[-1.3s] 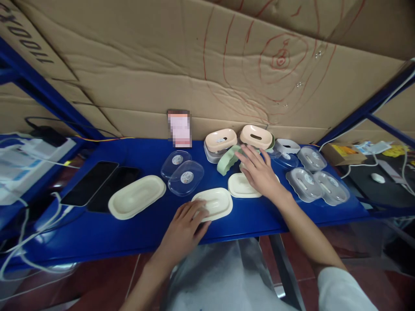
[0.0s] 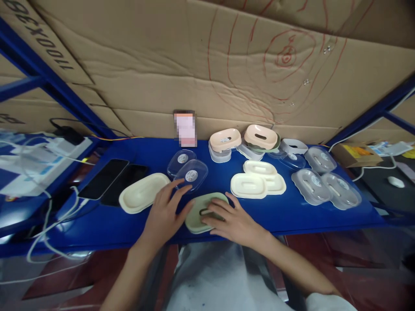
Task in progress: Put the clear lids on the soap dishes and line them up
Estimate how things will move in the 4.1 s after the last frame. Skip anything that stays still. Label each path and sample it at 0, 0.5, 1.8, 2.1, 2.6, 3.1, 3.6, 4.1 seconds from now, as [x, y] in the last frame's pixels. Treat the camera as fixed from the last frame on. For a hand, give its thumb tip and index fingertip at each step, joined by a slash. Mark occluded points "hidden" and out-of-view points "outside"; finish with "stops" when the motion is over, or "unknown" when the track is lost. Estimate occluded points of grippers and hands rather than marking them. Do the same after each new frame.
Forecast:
cream soap dish base: [145, 193] [145, 193] [145, 193] [145, 193] [202, 206] [201, 208] [201, 208] [193, 206]
cream soap dish base: [248, 186] [248, 186] [248, 186] [248, 186] [238, 191] [240, 190] [230, 196] [228, 199]
cream soap dish base: [259, 168] [259, 168] [259, 168] [259, 168] [259, 168] [259, 168] [259, 168] [238, 190]
green slotted soap dish tray: [207, 212] [206, 206] [158, 154] [158, 154] [158, 154] [161, 151] [157, 151] [157, 151]
clear lid with sticker: [191, 175] [197, 183] [156, 150] [157, 150] [157, 150] [160, 147] [156, 147] [156, 147]
clear lid with sticker: [182, 160] [182, 160] [182, 160] [182, 160] [182, 160] [182, 160] [189, 171] [188, 173]
left hand: [190, 201]/[191, 188] [191, 202]/[190, 183] [167, 159]/[145, 150] [166, 169]/[151, 153] [201, 221]/[210, 206] [161, 157]/[157, 147] [191, 197]/[192, 179] [196, 219]/[198, 202]
right hand: [212, 229]/[203, 221] [215, 221]/[218, 192] [220, 218]/[216, 195] [229, 212]/[222, 196] [239, 205]/[228, 196] [239, 203]/[234, 190] [244, 204]/[235, 189] [250, 210]/[243, 201]

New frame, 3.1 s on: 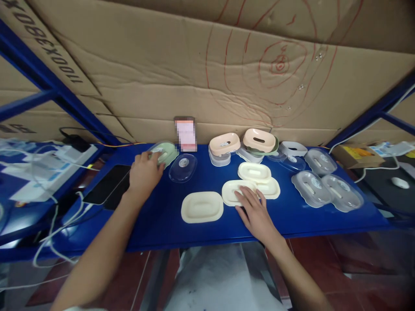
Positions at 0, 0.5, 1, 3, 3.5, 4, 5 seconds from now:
cream soap dish base: [202, 207] [202, 207] [192, 208] [187, 206] [187, 206] [191, 209] [186, 210]
cream soap dish base: [240, 193] [230, 199] [228, 202] [228, 210] [228, 209] [230, 206] [228, 205]
cream soap dish base: [254, 172] [254, 172] [236, 192] [230, 177] stops
clear lid with sticker: [183, 166] [189, 175] stops
left hand: [162, 162]/[159, 152] [191, 201]/[192, 182] [196, 223]/[199, 206] unknown
right hand: [238, 206]/[234, 193] [244, 207]/[235, 192] [249, 212]/[242, 204] [233, 222]/[227, 209] [233, 224]/[227, 209] [234, 223]/[226, 208] [243, 172]/[236, 164]

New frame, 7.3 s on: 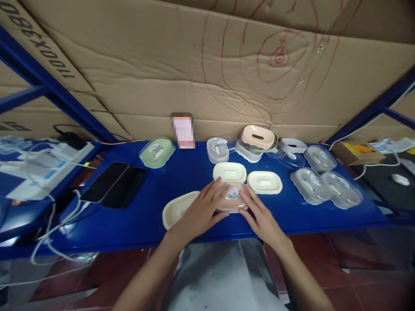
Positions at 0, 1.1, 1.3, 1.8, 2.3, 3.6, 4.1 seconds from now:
cream soap dish base: [182, 210] [182, 210] [182, 210] [192, 199] [191, 199] hidden hidden
peach slotted soap dish tray: [231, 197] [169, 174] stops
gray slotted soap dish tray: [218, 150] [218, 150] [218, 150] [215, 151] [218, 152] [194, 202] [199, 205]
clear lid with sticker: [231, 194] [167, 168] stops
clear lid with sticker: [219, 145] [219, 145] [219, 145] [218, 146] [219, 148] [209, 147] [211, 146]
left hand: [226, 212]/[232, 186] [174, 182]/[159, 165] [180, 197]/[172, 179] [195, 212]/[199, 196] [195, 214]/[199, 196] [197, 218]/[194, 197] [197, 220]/[196, 201]
right hand: [243, 211]/[240, 191] [242, 210]/[234, 197] [240, 192]/[233, 181] [216, 162]/[218, 160] [223, 161]/[219, 157] [218, 211]/[196, 211] [220, 153]/[215, 143]

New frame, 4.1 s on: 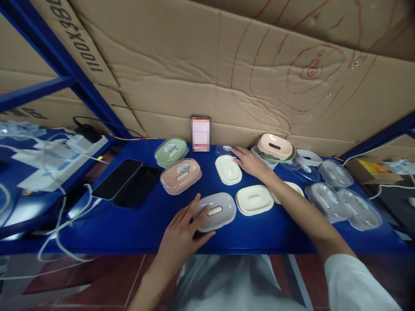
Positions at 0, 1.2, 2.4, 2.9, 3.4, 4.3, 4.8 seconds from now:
cream soap dish base: [254, 200] [254, 200] [244, 200] [245, 215] [246, 229] hidden hidden
gray slotted soap dish tray: [215, 212] [215, 213] [202, 192] stops
peach slotted soap dish tray: [275, 146] [275, 146] [275, 146] [273, 145] [242, 213] [243, 214] [240, 211]
clear lid with sticker: [227, 150] [212, 209] [199, 189] stops
clear lid with sticker: hidden hidden hidden hidden [248, 167] [243, 208] [240, 208]
left hand: [210, 228]/[211, 208] [206, 228]/[205, 200] [206, 213]/[206, 193] [230, 227]/[236, 223] [232, 229]/[240, 212] [231, 228]/[239, 209] [232, 229]/[238, 206]
right hand: [234, 158]/[230, 148] [230, 220]/[219, 208] [262, 210]/[256, 192] [277, 152]/[278, 140] [247, 234]/[236, 223] [270, 203]/[264, 190] [248, 228]/[241, 211]

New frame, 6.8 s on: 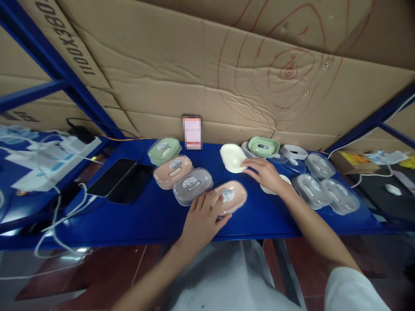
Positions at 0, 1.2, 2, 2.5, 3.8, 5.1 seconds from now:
cream soap dish base: [233, 158] [232, 207] [226, 211] [226, 212] hidden hidden
peach slotted soap dish tray: [228, 199] [230, 162] stops
green slotted soap dish tray: [263, 147] [255, 189] [229, 190] [228, 194] [225, 200] [228, 203]
clear lid with sticker: [228, 195] [230, 158] stops
clear lid with sticker: hidden [272, 152] [272, 152] [272, 152] [241, 212] [228, 200]
left hand: [226, 210]/[226, 193] [221, 220]/[228, 207] [211, 218]/[223, 202] [209, 215]/[223, 200] [216, 217]/[218, 197] [220, 218]/[224, 198]
right hand: [244, 173]/[241, 170] [274, 182]/[269, 177] [238, 208]/[230, 198] [231, 212]/[224, 203] [243, 185]/[239, 174] [229, 222]/[224, 196]

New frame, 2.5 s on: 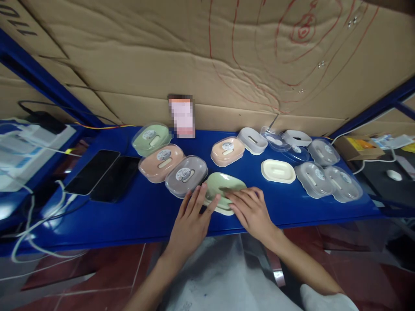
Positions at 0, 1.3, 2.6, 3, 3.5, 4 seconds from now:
gray slotted soap dish tray: [186, 176] [186, 176] [186, 176] [186, 176] [188, 176] [195, 156]
green slotted soap dish tray: [226, 190] [223, 195] [226, 198] [230, 199] [233, 186] [224, 159]
clear lid with sticker: [184, 174] [184, 174] [184, 174] [184, 174] [185, 172] [193, 152]
clear lid with sticker: [274, 140] [240, 206] [226, 194] [230, 194] [235, 181] [224, 154]
left hand: [206, 210]/[221, 195] [214, 212]/[215, 192] [217, 213]/[221, 192] [220, 216]/[225, 196] [194, 196]/[196, 184] [203, 196]/[209, 178]
right hand: [229, 206]/[222, 197] [242, 177]/[238, 164] [227, 216]/[222, 190] [233, 216]/[225, 196] [239, 200]/[234, 185] [247, 165]/[238, 152]

